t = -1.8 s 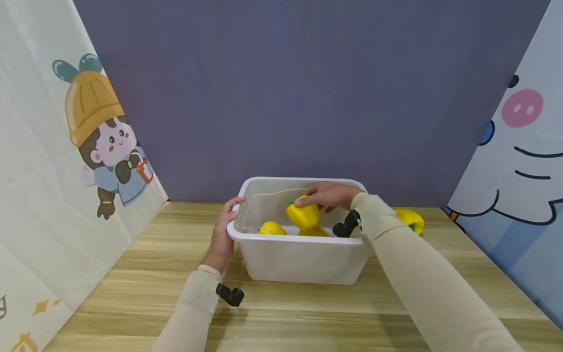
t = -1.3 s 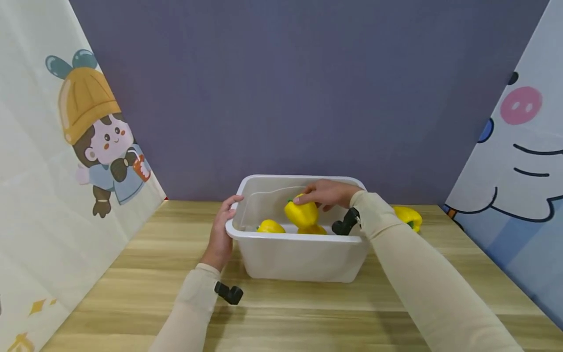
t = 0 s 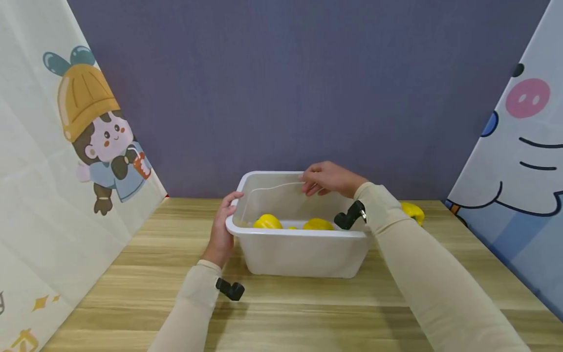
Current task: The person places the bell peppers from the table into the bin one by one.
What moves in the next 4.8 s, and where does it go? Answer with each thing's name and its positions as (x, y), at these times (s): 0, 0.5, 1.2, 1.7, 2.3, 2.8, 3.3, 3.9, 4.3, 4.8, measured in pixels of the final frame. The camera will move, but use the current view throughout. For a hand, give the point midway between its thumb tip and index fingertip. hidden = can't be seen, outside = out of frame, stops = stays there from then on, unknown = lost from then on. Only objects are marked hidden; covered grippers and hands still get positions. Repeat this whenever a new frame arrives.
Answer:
right hand: (303, 180) (304, 175) (320, 167) (336, 164) (359, 163) (381, 166) (394, 175) (406, 187) (411, 208) (416, 217)

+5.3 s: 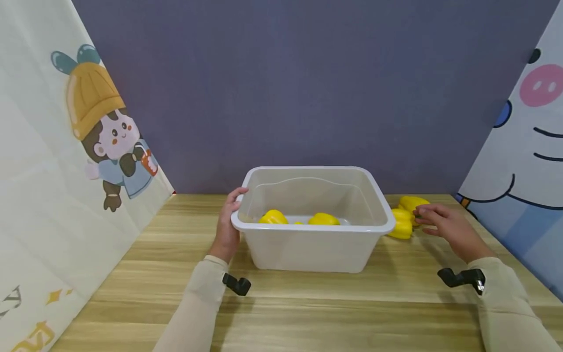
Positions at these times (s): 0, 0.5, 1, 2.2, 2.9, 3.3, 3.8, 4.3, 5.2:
right hand: (425, 210) (422, 212) (418, 214) (414, 225) (409, 226) (408, 226) (408, 226) (410, 224) (418, 214)

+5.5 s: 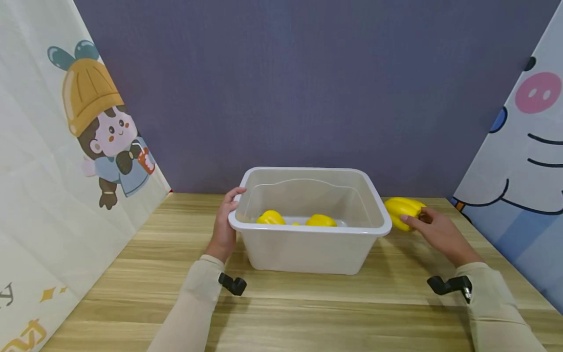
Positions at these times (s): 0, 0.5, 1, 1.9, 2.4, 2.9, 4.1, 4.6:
yellow bell pepper: (402, 213) (403, 209) (403, 208) (405, 203) (404, 202) (404, 199) (401, 185) (390, 178)
right hand: (414, 214) (418, 212) (420, 210) (420, 206) (421, 205) (423, 202) (417, 186) (405, 177)

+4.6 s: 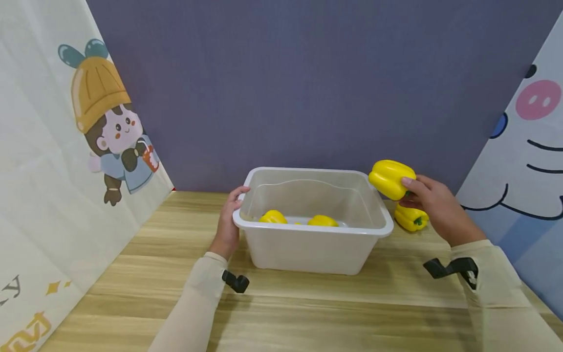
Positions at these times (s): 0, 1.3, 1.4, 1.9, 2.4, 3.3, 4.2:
yellow bell pepper: (392, 180) (369, 176) (367, 175) (352, 175) (348, 171) (329, 173) (320, 176)
right hand: (407, 179) (382, 175) (381, 175) (365, 174) (360, 169) (339, 171) (328, 177)

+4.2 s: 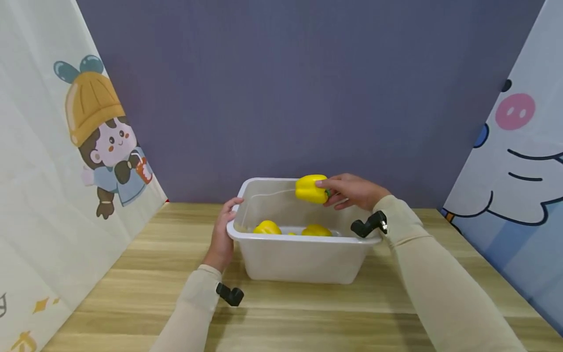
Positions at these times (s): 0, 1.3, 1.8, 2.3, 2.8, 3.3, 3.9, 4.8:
yellow bell pepper: (312, 189) (310, 203) (311, 205) (312, 205) (291, 222) stops
right hand: (320, 189) (315, 204) (315, 205) (315, 206) (318, 193) (322, 188) (343, 173) (383, 179)

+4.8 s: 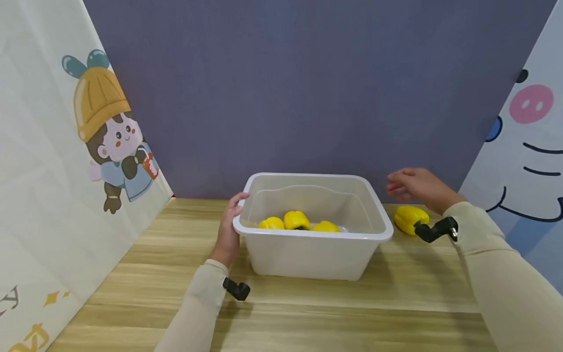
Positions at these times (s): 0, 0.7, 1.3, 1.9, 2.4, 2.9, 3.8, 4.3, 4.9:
right hand: (392, 178) (412, 197) (420, 203) (426, 208) (425, 211) (420, 213) stops

